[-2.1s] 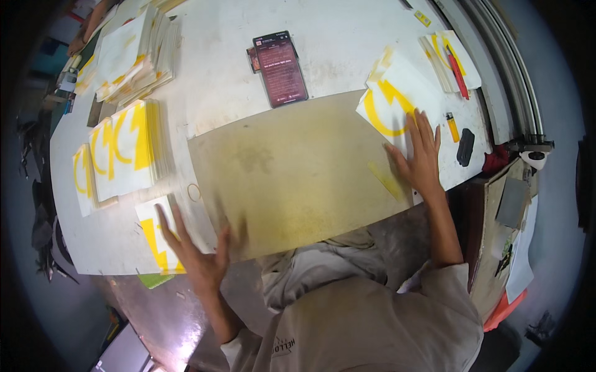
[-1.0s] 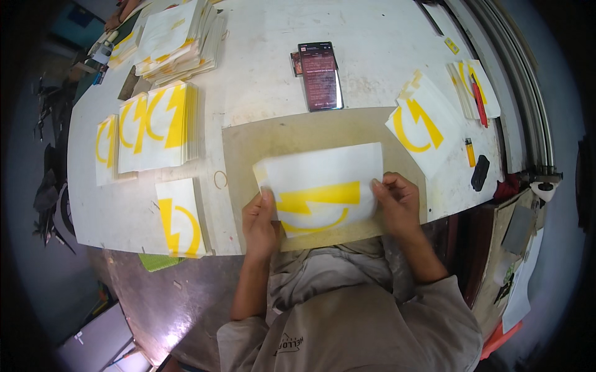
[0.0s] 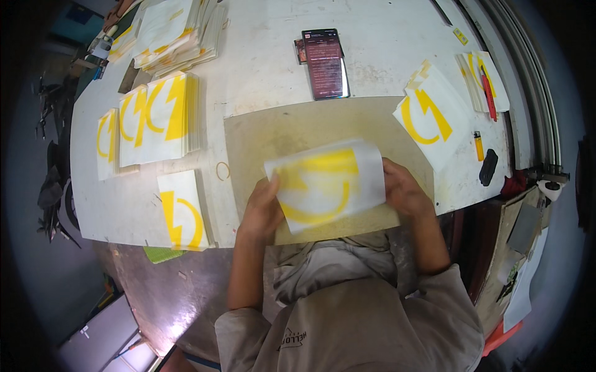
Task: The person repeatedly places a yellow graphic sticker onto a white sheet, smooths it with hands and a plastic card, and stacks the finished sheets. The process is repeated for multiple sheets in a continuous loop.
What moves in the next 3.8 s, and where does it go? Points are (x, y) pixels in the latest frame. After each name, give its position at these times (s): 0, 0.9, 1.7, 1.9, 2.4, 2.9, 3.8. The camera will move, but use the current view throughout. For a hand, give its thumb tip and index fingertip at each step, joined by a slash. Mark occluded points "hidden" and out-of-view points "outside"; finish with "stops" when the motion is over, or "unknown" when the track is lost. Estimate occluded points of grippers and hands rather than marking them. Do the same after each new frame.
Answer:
white paper sheet with yellow lightning logo: (326, 186) (319, 173) (309, 155) (309, 158) (311, 166) (314, 166) (312, 158)
left hand: (275, 175)/(294, 165) (288, 188)/(299, 191) (312, 205)/(317, 188) (306, 205)/(318, 186) (314, 222)/(316, 197) (305, 226)/(288, 197) (296, 212)/(283, 197)
right hand: (377, 185)/(358, 166) (362, 172)/(353, 167) (347, 170)/(350, 156) (355, 181)/(362, 165) (329, 220)/(324, 202) (321, 221)/(309, 202) (288, 167)/(277, 134)

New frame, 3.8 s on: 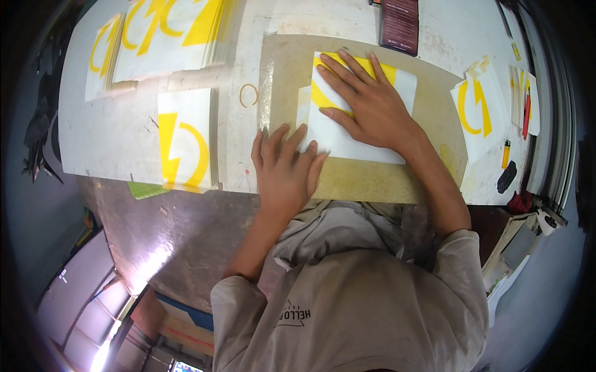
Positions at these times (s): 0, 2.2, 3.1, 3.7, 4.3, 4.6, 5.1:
white paper sheet with yellow lightning logo: (359, 107) (346, 123) (347, 122) (343, 124) (347, 123) (340, 122) (345, 119)
left hand: (321, 163)/(311, 143) (322, 172)/(327, 151) (322, 169)/(327, 152) (307, 175)/(312, 154) (351, 186)/(341, 149) (364, 184)/(352, 151) (350, 151)/(329, 101)
right hand: (327, 109)/(323, 69) (372, 174)/(373, 155) (373, 171)/(373, 156) (371, 174)/(371, 157) (385, 174)/(388, 155) (365, 133)/(364, 113) (335, 137)/(340, 102)

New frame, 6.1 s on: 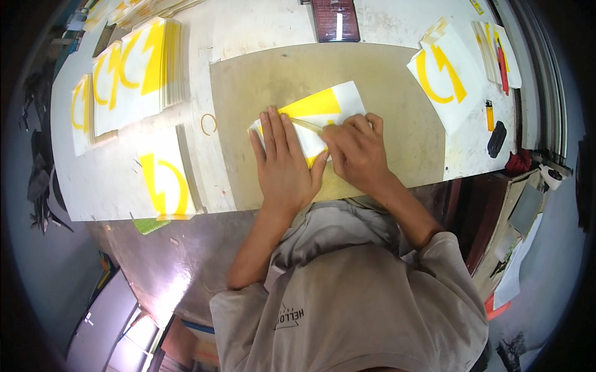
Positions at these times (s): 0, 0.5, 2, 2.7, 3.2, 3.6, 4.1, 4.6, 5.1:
white paper sheet with yellow lightning logo: (312, 121) (316, 135) (312, 133) (173, 189) (169, 177) stops
white paper sheet with yellow lightning logo: (447, 74) (447, 74) (447, 74) (438, 76) (350, 124) (327, 140) (325, 142) (334, 139) (329, 142)
translucent yellow plastic card: (315, 127) (342, 125) (412, 152) stops
left hand: (327, 151)/(283, 117) (299, 114)/(296, 81) (325, 188)/(320, 144) (170, 223)/(173, 217) (287, 125)/(304, 118) (254, 143)/(275, 129) (284, 149)/(284, 135) (275, 150)/(255, 138) (286, 143)/(298, 154)
right hand: (331, 142)/(326, 132) (338, 131)/(342, 119) (418, 161)/(426, 147) (438, 100)/(439, 89) (368, 174)/(368, 160) (387, 137)/(386, 130) (382, 139)/(380, 137) (379, 131)/(361, 127) (381, 114)/(357, 123)

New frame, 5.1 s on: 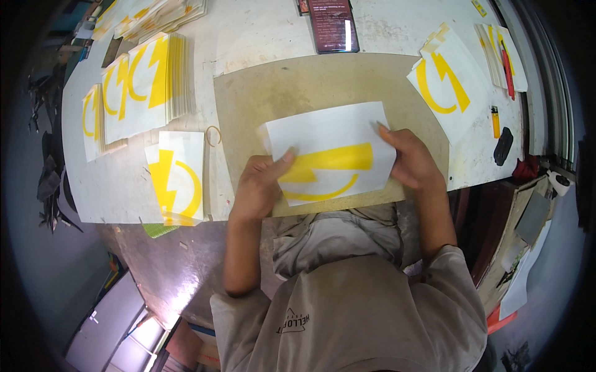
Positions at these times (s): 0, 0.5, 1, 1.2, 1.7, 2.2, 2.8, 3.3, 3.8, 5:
white paper sheet with yellow lightning logo: (330, 154) (327, 135) (318, 111) (319, 109) (320, 123) (318, 123) (317, 117) (316, 116) (316, 115) (321, 122)
left hand: (288, 154)/(301, 165) (266, 167)/(290, 123) (295, 147)/(266, 121) (313, 165)/(318, 146) (315, 186)/(318, 163) (298, 197)/(282, 170) (316, 188)/(303, 160) (316, 189)/(304, 162) (298, 165)/(268, 104) (295, 179)/(267, 94)
right hand: (382, 125)/(359, 134) (369, 180)/(358, 141) (362, 136)/(363, 112) (359, 132)/(361, 112) (360, 174)/(360, 156) (341, 187)/(336, 163) (283, 128)/(274, 93) (281, 135)/(269, 88) (280, 136)/(267, 83) (333, 202)/(345, 154)

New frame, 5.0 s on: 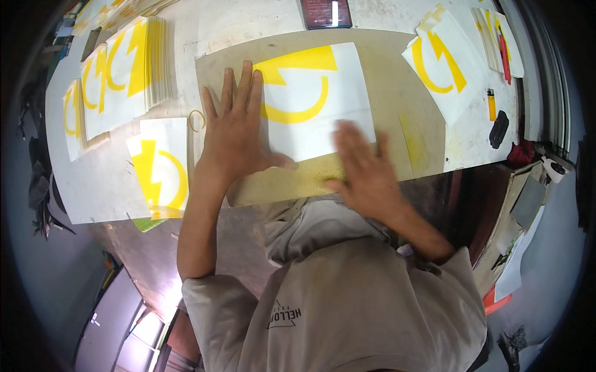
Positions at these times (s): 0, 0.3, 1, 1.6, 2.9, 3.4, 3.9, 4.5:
white paper sheet with yellow lightning logo: (312, 100) (307, 100) (310, 119) (309, 120) (309, 118) (317, 114) (311, 116) (310, 121)
translucent yellow plastic card: (411, 141) (411, 141) (411, 141) (411, 141) (411, 141) (410, 132) (378, 139) (336, 98)
left hand: (285, 161)/(254, 72) (299, 149)/(270, 72) (302, 169)/(299, 151) (299, 169)/(298, 153) (293, 151)/(280, 99) (302, 151)/(271, 103) (309, 154)/(271, 106) (325, 135)/(298, 79)
right hand: (326, 184)/(337, 134) (355, 147)/(358, 104) (344, 165)/(341, 146) (345, 165)/(341, 146) (339, 115)/(326, 94) (417, 142)/(436, 132) (374, 131)/(376, 121) (348, 115)/(355, 100)

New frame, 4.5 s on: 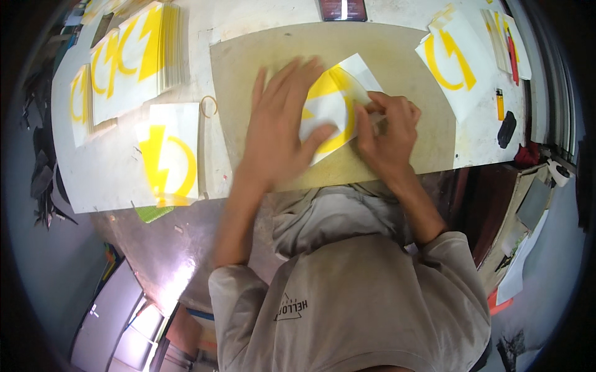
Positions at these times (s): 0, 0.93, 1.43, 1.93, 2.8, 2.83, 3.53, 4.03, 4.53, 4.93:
white paper sheet with yellow lightning logo: (326, 110) (320, 136) (322, 128) (232, 124) (166, 161) stops
white paper sheet with yellow lightning logo: (454, 63) (454, 63) (454, 63) (454, 63) (400, 71) (382, 78) (329, 131) (336, 138) (333, 105) (323, 90)
translucent yellow plastic card: (352, 87) (382, 172) (380, 153) (422, 135) stops
left hand: (341, 123)/(314, 69) (336, 156)/(317, 117) (326, 182)/(327, 130) (204, 173)/(196, 170) (223, 190)/(213, 153) (229, 176)/(232, 139) (262, 125)/(273, 117) (275, 139)/(262, 130) (260, 120)/(286, 86) (292, 129)/(261, 105)
right hand: (362, 107)/(369, 92) (360, 205)/(356, 198) (385, 163)/(381, 147) (446, 120)/(455, 104) (424, 121)/(424, 111) (409, 131)/(409, 120) (398, 126)/(399, 126) (384, 119)/(373, 105) (378, 135)/(379, 84) (367, 112)/(369, 94)

